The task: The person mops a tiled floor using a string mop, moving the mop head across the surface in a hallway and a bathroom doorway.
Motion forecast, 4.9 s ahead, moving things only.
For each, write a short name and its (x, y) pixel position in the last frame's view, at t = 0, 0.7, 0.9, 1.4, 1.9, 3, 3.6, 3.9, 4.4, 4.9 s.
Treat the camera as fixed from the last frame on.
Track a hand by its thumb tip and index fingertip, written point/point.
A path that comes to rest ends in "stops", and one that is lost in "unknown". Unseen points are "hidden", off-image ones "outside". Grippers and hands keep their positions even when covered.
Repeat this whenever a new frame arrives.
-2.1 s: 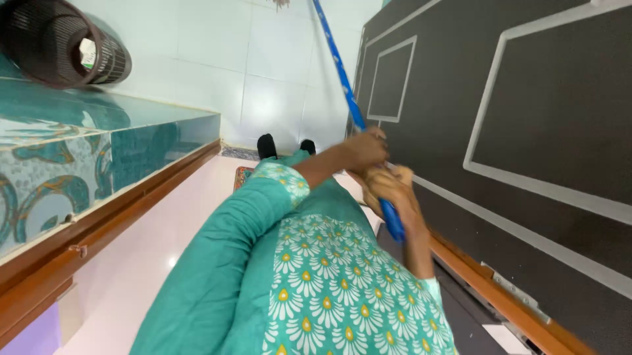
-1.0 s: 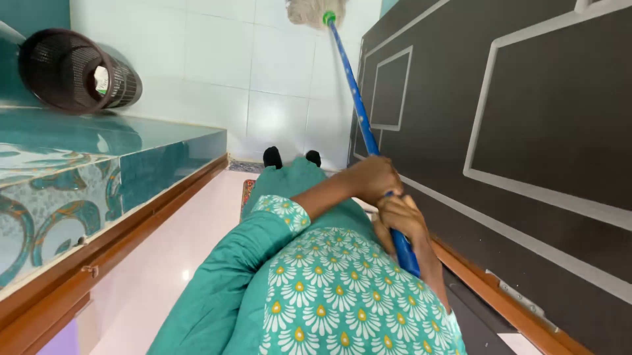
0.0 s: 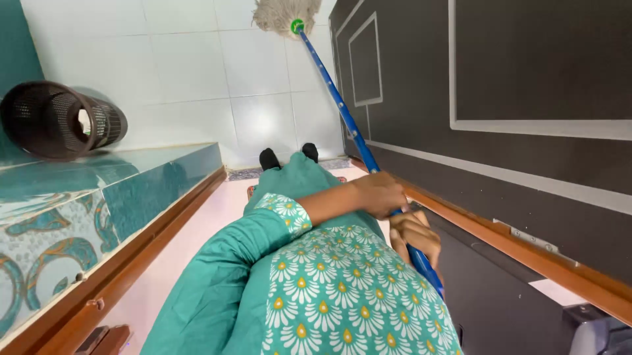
blue-handled string mop: (350, 122) (355, 138) (365, 153) (385, 175) (391, 188) (407, 141) (410, 151) (437, 198) (496, 278) (473, 244)
left hand: (391, 215)/(401, 213) (377, 212)/(387, 205) (383, 222)/(392, 214) (379, 254)/(390, 241) (373, 249)/(378, 238) (390, 196)/(390, 193) (410, 206)/(406, 206) (448, 256)/(443, 251) outside (505, 320)/(505, 316)
right hand: (391, 227)/(400, 245) (390, 221)/(386, 236) (396, 226)/(388, 238) (405, 265)/(397, 268) (408, 260)/(399, 267) (387, 216)/(397, 229) (415, 238)/(431, 249) (463, 291)/(472, 301) outside outside

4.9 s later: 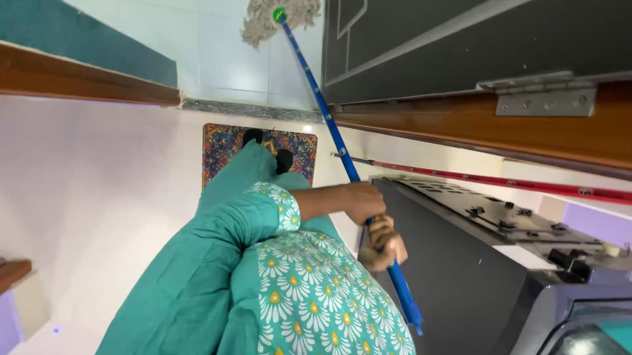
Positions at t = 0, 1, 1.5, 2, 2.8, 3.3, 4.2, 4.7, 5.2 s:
blue-handled string mop: (331, 123) (299, 29) (318, 95) (319, 89) (333, 99) outside (243, 65) (229, 58) (238, 72)
left hand: (365, 219)/(366, 216) (335, 106)/(331, 102) (369, 177)/(369, 170) (351, 162)/(348, 158) (381, 192)/(379, 186) (321, 60)/(320, 58) (280, 154)/(251, 162) (238, 133)/(242, 142) (256, 136)/(252, 148)
right hand: (393, 242)/(379, 246) (310, 109)/(319, 120) (378, 195)/(369, 205) (346, 176)/(344, 186) (423, 207)/(403, 217) (300, 61)/(305, 70) (243, 142)/(252, 129) (225, 137)/(233, 131) (236, 128)/(241, 118)

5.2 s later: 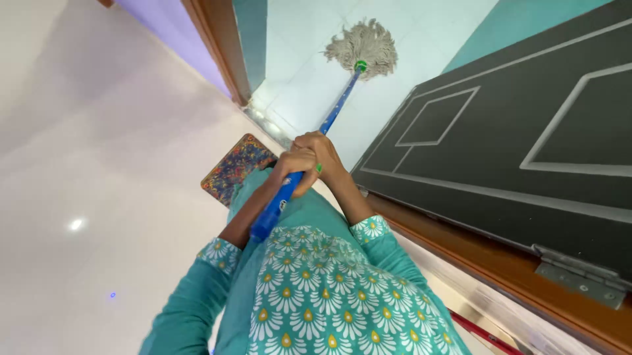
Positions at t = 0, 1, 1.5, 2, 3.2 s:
blue-handled string mop: (330, 118) (309, 208) (360, 180) (376, 218) (319, 214)
left hand: (307, 172)/(296, 178) (249, 267)/(252, 285) (329, 214)/(328, 226) (355, 259)/(345, 268) (287, 250)/(285, 257)
right hand: (291, 152)/(300, 148) (244, 250)/(251, 244) (315, 209)/(319, 203) (319, 246)/(328, 241) (268, 227)/(277, 230)

